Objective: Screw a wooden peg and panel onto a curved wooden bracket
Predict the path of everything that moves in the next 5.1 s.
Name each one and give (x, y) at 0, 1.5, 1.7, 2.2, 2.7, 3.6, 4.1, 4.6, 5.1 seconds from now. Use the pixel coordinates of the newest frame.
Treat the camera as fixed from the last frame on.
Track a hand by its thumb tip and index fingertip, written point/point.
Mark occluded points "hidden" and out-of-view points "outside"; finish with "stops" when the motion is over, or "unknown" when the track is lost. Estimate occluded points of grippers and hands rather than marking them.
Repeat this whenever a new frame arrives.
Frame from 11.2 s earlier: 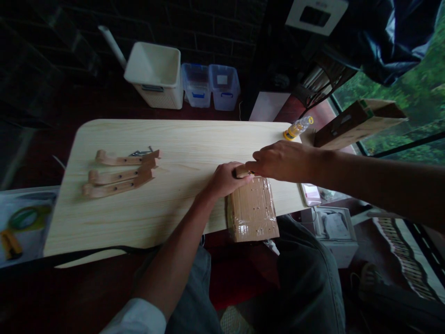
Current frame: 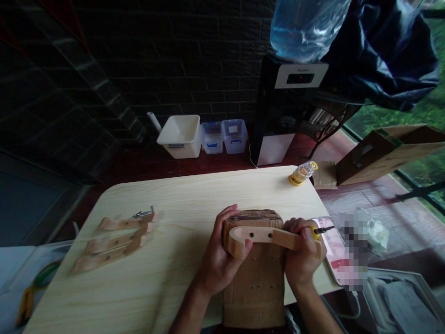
yellow and black screwdriver: (316, 233) (300, 228) (299, 228) (328, 217) (280, 242) (249, 235) (246, 234) (248, 237) (254, 233)
curved wooden bracket: (264, 236) (262, 232) (262, 233) (263, 234) (251, 234) (238, 236) stops
taped cardboard panel: (254, 274) (258, 289) (258, 290) (258, 292) (257, 293) (248, 302) stops
left hand: (248, 240)/(238, 212) (252, 240)/(242, 222) (252, 239)/(244, 224) (251, 239)/(243, 225) (251, 242)/(243, 226) (243, 244)/(241, 235) stops
right hand: (303, 228)/(297, 237) (316, 232)/(288, 225) (316, 229)/(291, 227) (322, 222)/(324, 209) (267, 238)/(271, 244) (245, 239)/(250, 240) (244, 238)/(247, 238) (253, 239)/(251, 237) (251, 233)/(257, 231)

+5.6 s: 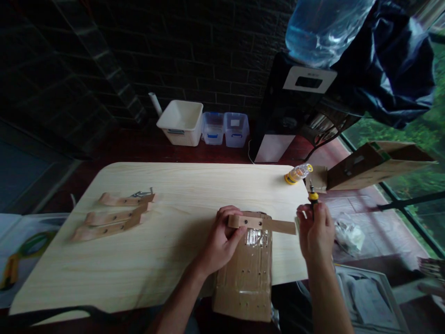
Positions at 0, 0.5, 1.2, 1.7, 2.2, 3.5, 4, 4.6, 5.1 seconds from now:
yellow and black screwdriver: (314, 199) (276, 205) (276, 206) (275, 206) (276, 205) (263, 225) (252, 219) (248, 219) (275, 212)
curved wooden bracket: (257, 224) (267, 224) (267, 225) (266, 226) (265, 225) (243, 219) (240, 219) (238, 218) (254, 223)
taped cardboard panel: (245, 270) (253, 264) (253, 264) (253, 264) (253, 263) (245, 262) (242, 271) stops
left hand: (243, 226)/(242, 217) (249, 223)/(251, 216) (248, 223)/(251, 219) (248, 225)/(246, 219) (247, 224)/(246, 218) (242, 223)/(241, 213) (239, 223)/(238, 217) stops
right hand: (319, 204)/(311, 206) (283, 208)/(272, 209) (282, 210)/(273, 212) (282, 210)/(271, 211) (282, 210)/(273, 211) (257, 229)/(258, 227) (246, 222)/(252, 222) (241, 222)/(250, 225) (265, 217)/(271, 218)

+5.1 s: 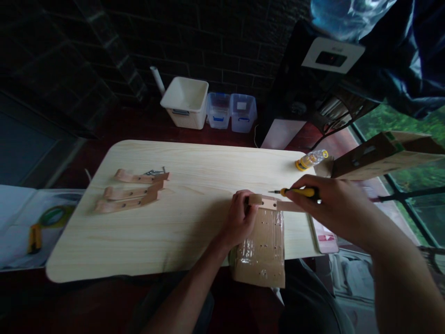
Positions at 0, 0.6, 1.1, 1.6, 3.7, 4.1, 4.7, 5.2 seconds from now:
curved wooden bracket: (270, 203) (287, 211) (287, 208) (276, 203) (274, 205) (279, 204) (287, 204) (287, 204)
taped cardboard panel: (259, 244) (273, 241) (273, 240) (267, 244) (266, 247) (267, 246) stops
small metal screw: hidden hidden hidden hidden hidden (193, 147) (294, 198) (287, 201)
left hand: (256, 204)/(255, 199) (267, 210)/(268, 203) (268, 207)/(269, 201) (263, 202)/(259, 193) unknown
right hand: (287, 196)/(291, 198) (300, 192)/(288, 196) (301, 194)/(291, 197) (304, 203)/(296, 204) (301, 200)/(297, 203) unknown

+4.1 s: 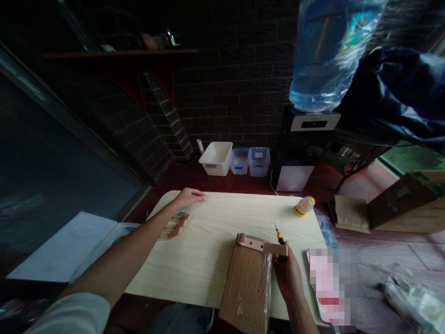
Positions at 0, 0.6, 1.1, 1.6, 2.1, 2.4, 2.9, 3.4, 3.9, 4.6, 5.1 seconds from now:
yellow and black screwdriver: (282, 239) (285, 237) (284, 237) (282, 236) (281, 236) (282, 235) (283, 235) (279, 234) stops
taped cardboard panel: (249, 287) (249, 285) (249, 285) (250, 285) (250, 284) (250, 284) (251, 284) (250, 274) (251, 268) stops
small metal screw: (204, 198) (265, 240) (264, 243) stops
left hand: (208, 199)/(205, 197) (262, 241)/(270, 240) (262, 246)/(267, 244) (261, 247)/(268, 247) (260, 248)/(268, 246) (263, 234)/(265, 232) (255, 250)/(250, 221) (265, 253)/(266, 242) (252, 240)/(252, 221) (257, 267)/(258, 252) (261, 253)/(264, 248)

